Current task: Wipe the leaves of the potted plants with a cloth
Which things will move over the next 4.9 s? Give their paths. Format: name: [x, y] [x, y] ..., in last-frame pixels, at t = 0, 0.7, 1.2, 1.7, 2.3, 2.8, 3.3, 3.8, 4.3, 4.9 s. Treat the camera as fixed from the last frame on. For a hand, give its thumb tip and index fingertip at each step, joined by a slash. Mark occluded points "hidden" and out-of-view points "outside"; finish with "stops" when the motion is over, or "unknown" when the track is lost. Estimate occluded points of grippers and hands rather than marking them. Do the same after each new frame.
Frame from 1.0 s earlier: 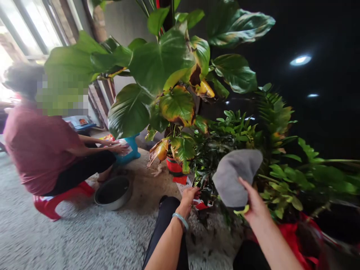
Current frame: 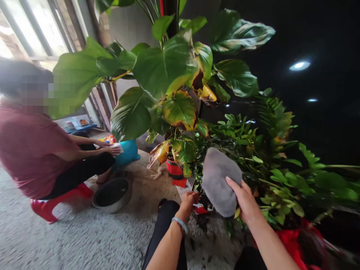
gray and yellow cloth: [221, 181] [225, 183] [227, 211] [225, 194] [218, 171] [232, 205] [231, 207] [224, 197] [221, 197] [217, 142]
left hand: [199, 190]/[200, 195] [204, 197]/[203, 198] [226, 244]/[217, 212] [231, 217]/[221, 199] [217, 180]/[217, 174] [221, 201]/[235, 193] [216, 200]/[227, 188] [211, 193]/[219, 183] [205, 194]/[214, 185] [208, 144]/[207, 134]
right hand: [226, 180]/[224, 178] [228, 183]/[224, 185] [225, 211]/[226, 210] [221, 208]/[217, 191] outside outside outside/[260, 262] [261, 216]/[267, 218] [248, 183]/[252, 186] [244, 176]/[244, 181]

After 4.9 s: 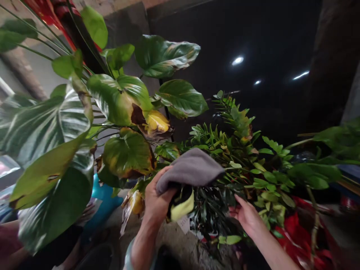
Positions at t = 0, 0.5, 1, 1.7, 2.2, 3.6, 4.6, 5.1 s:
gray and yellow cloth: [188, 175] [205, 173] [218, 208] [205, 161] [211, 165] [232, 208] [223, 202] [214, 189]
left hand: [178, 185]/[175, 168] [200, 190]/[198, 171] [206, 227]/[211, 207] [208, 179]/[202, 164] [205, 181]/[202, 165] [216, 207]/[221, 194] [207, 198]/[213, 188] [198, 200]/[205, 186]
right hand: [231, 194]/[234, 198] [238, 207]/[236, 211] [234, 200]/[234, 201] [234, 203]/[231, 200] [236, 201]/[235, 200] [236, 209]/[235, 207] [236, 202]/[232, 198] [236, 207]/[232, 201]

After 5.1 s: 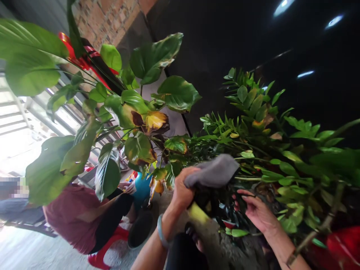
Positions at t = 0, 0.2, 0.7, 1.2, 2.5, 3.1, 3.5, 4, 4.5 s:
gray and yellow cloth: [211, 178] [207, 165] [211, 165] [204, 160] [234, 201] [205, 170] [203, 168] [193, 168] [205, 169]
left hand: [195, 186]/[202, 175] [196, 184]/[204, 171] [195, 183]/[203, 170] [192, 181]/[201, 168] [238, 213]/[220, 182] [206, 181]/[199, 160] [201, 178]/[199, 160] [192, 173]/[187, 159] [202, 175]/[201, 156]
right hand: [241, 198]/[239, 192] [241, 197]/[237, 192] [242, 194]/[239, 190] [240, 195]/[238, 189] [241, 197]/[241, 193] [243, 191]/[242, 190] [242, 209]/[241, 200] [243, 229]/[244, 222] [247, 229]/[248, 225]

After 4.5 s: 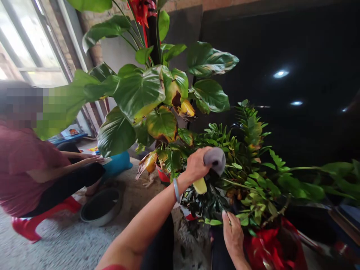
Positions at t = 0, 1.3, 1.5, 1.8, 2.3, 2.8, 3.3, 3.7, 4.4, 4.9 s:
gray and yellow cloth: [213, 162] [221, 205] [226, 166] [222, 203] [221, 203] [220, 203] [214, 210] [187, 182] [188, 188] [193, 184]
left hand: [209, 166]/[213, 151] [212, 204]/[226, 195] [217, 176]/[226, 159] [215, 203]/[226, 194] [211, 203]/[225, 193] [211, 203]/[224, 195] [205, 212]/[219, 204] [183, 189]/[189, 174] [185, 191]/[187, 181] [188, 188]/[193, 176]
right hand: [224, 214]/[219, 213] [227, 211]/[223, 221] [225, 211]/[221, 221] [227, 212]/[222, 221] [228, 212]/[223, 223] stops

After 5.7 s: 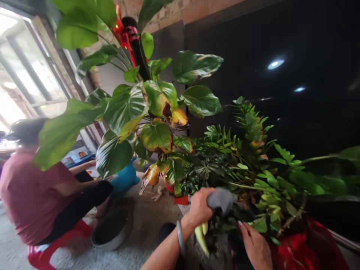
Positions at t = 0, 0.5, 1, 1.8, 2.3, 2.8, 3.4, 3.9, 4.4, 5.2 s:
gray and yellow cloth: [219, 201] [221, 187] [221, 178] [232, 189] [231, 206] [226, 201] [217, 188] [221, 202] [227, 213] [190, 174]
left hand: [212, 207]/[218, 193] [216, 194]/[221, 180] [216, 186]/[219, 172] [224, 193]/[228, 178] [222, 212]/[229, 197] [219, 208]/[225, 194] [210, 198]/[213, 183] [206, 203]/[215, 189] [206, 213]/[217, 200] [181, 189]/[184, 176]
right hand: [239, 223]/[236, 232] [237, 221]/[232, 230] [236, 221]/[233, 231] [238, 222]/[231, 226] [239, 223]/[231, 227] [238, 222]/[232, 228] [237, 222]/[231, 227] [240, 223]/[234, 228] [241, 227]/[237, 234] [241, 224]/[235, 234]

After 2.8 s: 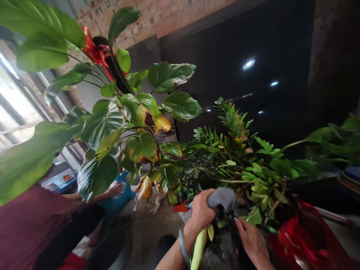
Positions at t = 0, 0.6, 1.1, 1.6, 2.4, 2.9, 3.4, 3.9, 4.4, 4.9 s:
gray and yellow cloth: [220, 200] [210, 190] [214, 203] [221, 213] [183, 180] [175, 175] [172, 179] [184, 184] [205, 187] [215, 185]
left hand: [214, 209]/[218, 193] [204, 201]/[205, 185] [201, 207]/[208, 191] [201, 217]/[211, 202] [175, 197]/[177, 184] [174, 194]/[174, 183] [177, 188]/[176, 183] [185, 196]/[185, 190] [205, 200]/[205, 194] [207, 205]/[213, 188]
right hand: [236, 220]/[231, 227] [235, 220]/[231, 226] [237, 220]/[234, 226] [240, 224]/[236, 232] [238, 221]/[235, 232] [239, 221]/[235, 233] [239, 221]/[235, 232] [239, 222]/[236, 233] [237, 221]/[234, 232] [237, 221]/[233, 231]

